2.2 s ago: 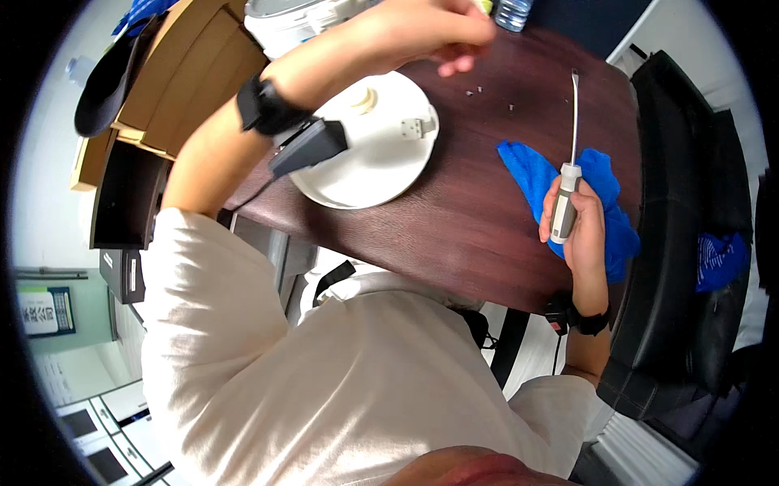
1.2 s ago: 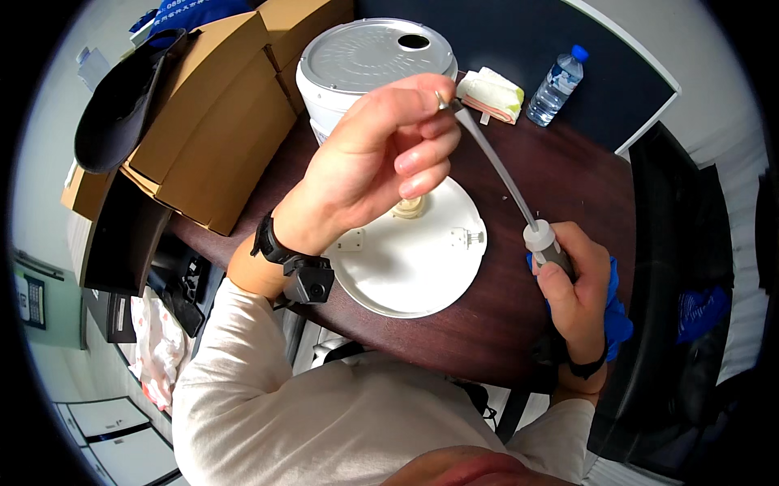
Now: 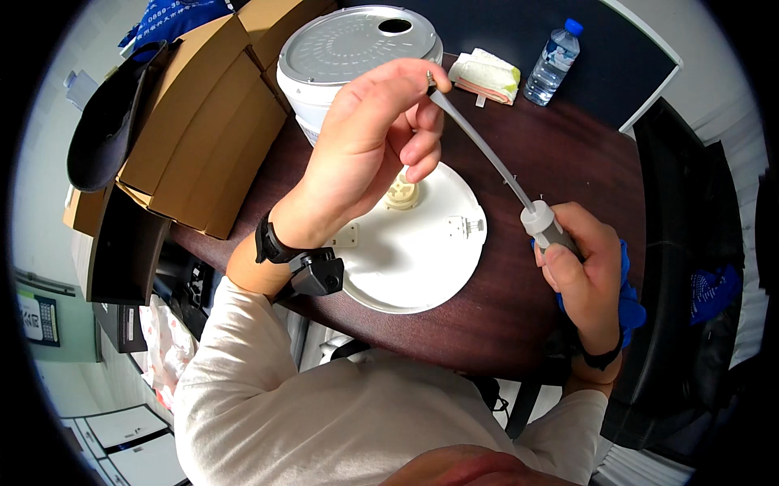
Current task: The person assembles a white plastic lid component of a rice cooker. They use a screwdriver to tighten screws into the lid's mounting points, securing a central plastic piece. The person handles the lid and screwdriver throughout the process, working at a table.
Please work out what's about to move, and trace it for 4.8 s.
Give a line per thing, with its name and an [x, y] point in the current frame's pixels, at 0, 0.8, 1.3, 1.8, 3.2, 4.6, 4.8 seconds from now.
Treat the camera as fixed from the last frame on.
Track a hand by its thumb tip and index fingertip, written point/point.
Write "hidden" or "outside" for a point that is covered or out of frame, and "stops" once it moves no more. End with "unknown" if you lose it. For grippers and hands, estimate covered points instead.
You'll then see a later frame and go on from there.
white round rice cooker lid: [409, 239] [409, 239] [409, 239] [409, 239] [432, 234] stops
gray and white handled screwdriver: [534, 213] [534, 212] [534, 212] [536, 215] [484, 264] [464, 239] [471, 239]
small silver screw: [431, 80] [424, 79] [421, 78] [422, 114] [398, 231] [382, 232] [384, 227]
left hand: [416, 70]/[443, 86] [407, 77]/[436, 83] [404, 74]/[440, 83] [383, 56]/[435, 82] [392, 203]/[409, 187] [390, 222]/[410, 183] [390, 223]/[407, 181]
right hand: [542, 245]/[538, 232] [543, 242]/[533, 228] [543, 243]/[532, 227] [544, 246]/[534, 230] [492, 272]/[495, 271] [484, 256]/[486, 223] [492, 255]/[495, 223]

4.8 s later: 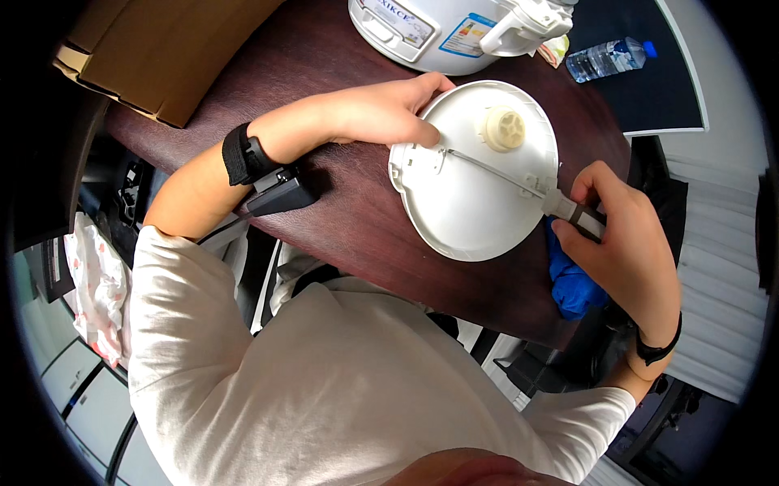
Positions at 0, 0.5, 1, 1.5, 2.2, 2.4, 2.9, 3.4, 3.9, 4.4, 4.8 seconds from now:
gray and white handled screwdriver: [551, 202] [567, 194] [566, 198] [562, 200] [563, 187] [567, 181] [544, 179] [541, 176] [541, 179] [550, 188] [545, 197]
small silver screw: [442, 151] [471, 110] [465, 108] [468, 115] [472, 102] [471, 110] [439, 135] [439, 138] [437, 147] stops
left hand: [433, 144]/[457, 101] [451, 136]/[452, 107] [455, 114]/[456, 110] [457, 117]/[461, 111] [456, 114]/[463, 100] [440, 92]/[425, 76] [434, 114]/[415, 105] [438, 123]/[422, 116] [431, 131]/[426, 121] [439, 147]/[437, 125] [434, 154]/[435, 128]
right hand: [566, 225]/[588, 199] [568, 216]/[589, 206] [564, 222]/[583, 206] [564, 223]/[576, 208] [569, 206]/[574, 199] [573, 200]/[581, 190] [551, 194]/[561, 179] [550, 192]/[563, 179] [555, 197]/[568, 178] [563, 210]/[577, 189] [558, 216]/[566, 202]

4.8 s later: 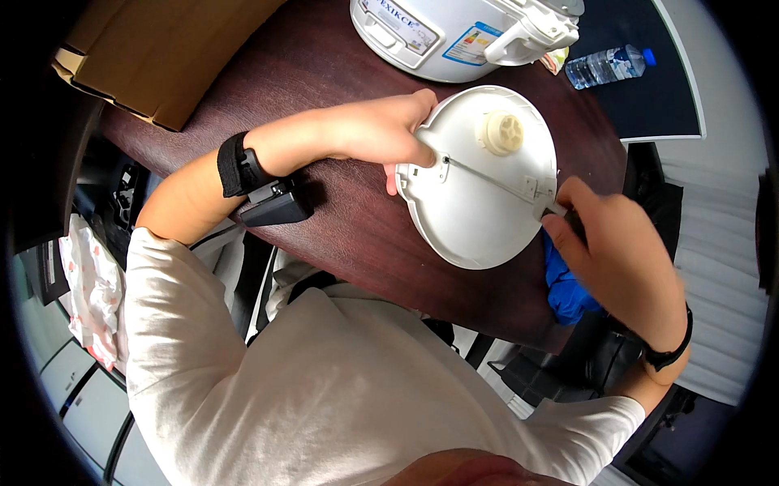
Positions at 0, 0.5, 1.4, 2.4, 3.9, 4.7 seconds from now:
white round rice cooker lid: [478, 176] [480, 175] [492, 165] [544, 159] [607, 157] [608, 158]
gray and white handled screwdriver: [547, 208] [550, 201] [568, 174] [532, 268] [580, 220] [581, 220]
small silver screw: [446, 159] [449, 158] [465, 144] [511, 151] [553, 120] [555, 119]
left hand: [437, 162]/[438, 135] [439, 158]/[440, 130] [460, 156]/[464, 129] [493, 153]/[506, 127] [550, 122]/[562, 102] [553, 121]/[567, 100]
right hand: [559, 227]/[567, 212] [562, 213]/[579, 208] [583, 190]/[597, 180] [535, 281]/[518, 300] [573, 236]/[588, 220] [571, 237]/[590, 220]

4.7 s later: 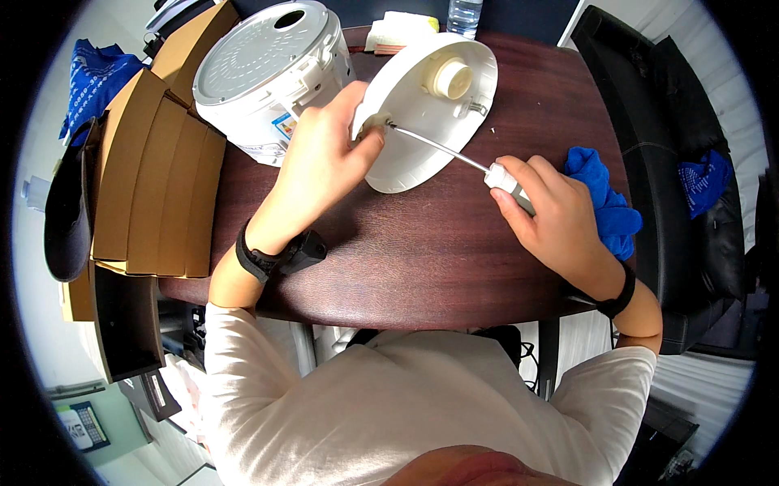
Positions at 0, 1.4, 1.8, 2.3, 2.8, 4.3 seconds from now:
gray and white handled screwdriver: [494, 174] [487, 179] [496, 168] [503, 160] [504, 151] [491, 172]
right hand: [498, 195]/[505, 166] [490, 197]/[499, 180] [499, 188]/[508, 161] [509, 182]/[513, 150] [516, 171]/[516, 138] [492, 191]/[499, 165]

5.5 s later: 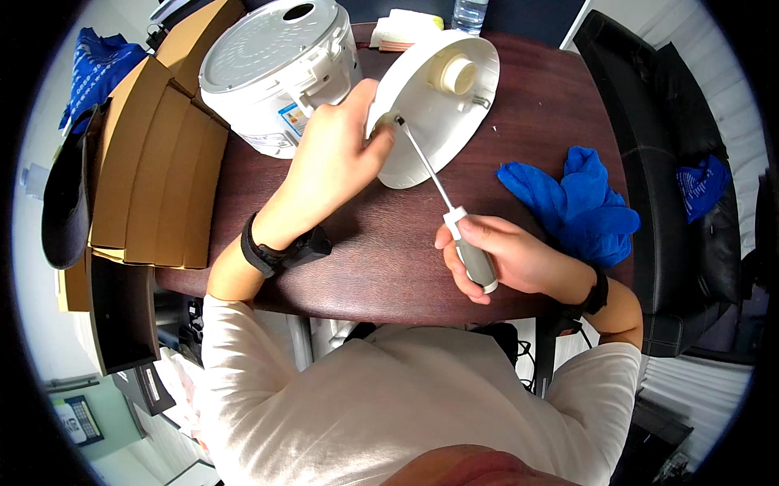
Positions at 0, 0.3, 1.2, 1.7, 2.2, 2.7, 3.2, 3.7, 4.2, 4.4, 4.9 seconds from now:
white round rice cooker lid: [432, 108] [429, 108] [396, 104] [394, 107] [396, 106] [392, 106] [391, 105] [398, 104] stops
gray and white handled screwdriver: [454, 216] [496, 204] [463, 186] stops
small silver screw: [398, 119] [393, 116] [363, 104] [366, 104] [367, 107] stops
small silver screw: [494, 128] [494, 128] [452, 120] [429, 117] [381, 118] [377, 116] [369, 125] [369, 122] [367, 121] [368, 123] hidden
left hand: [388, 128]/[382, 104] [385, 122]/[381, 99] [353, 106]/[351, 78] [351, 105]/[348, 86] [354, 106]/[349, 88] [354, 106]/[348, 91] [356, 107]/[347, 99] stops
right hand: [462, 221]/[441, 247] [491, 217]/[496, 226] [494, 129]/[497, 124] [445, 118]/[432, 114] [385, 123]/[379, 117] [384, 118]/[379, 113] [370, 128]/[377, 124] [368, 127]/[375, 126] [365, 128]/[373, 126] [364, 128]/[377, 131] [362, 131]/[378, 131]

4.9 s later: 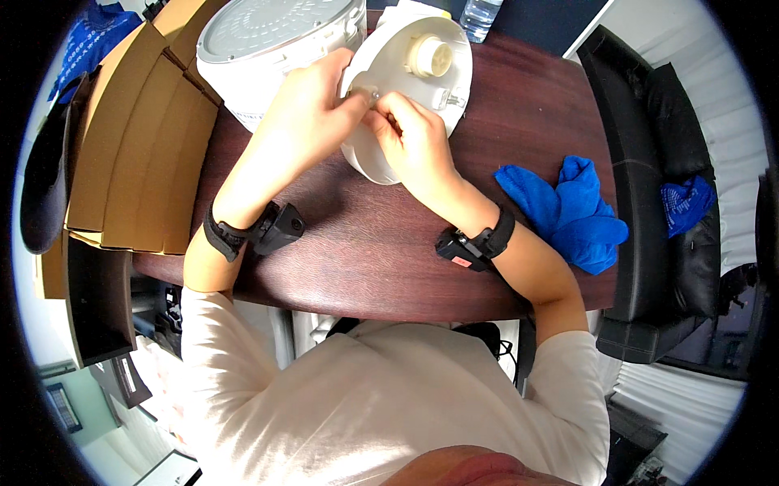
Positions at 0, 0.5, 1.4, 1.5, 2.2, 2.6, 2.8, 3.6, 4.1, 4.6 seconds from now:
right hand: [363, 116]/[380, 117] [365, 121]/[364, 127] [365, 116]/[368, 126] [366, 116]/[368, 125] [368, 127]/[368, 131] [373, 121]/[373, 129] [371, 120]/[374, 131] [374, 117]/[380, 123] [375, 124]/[383, 115] [374, 121]/[387, 119]

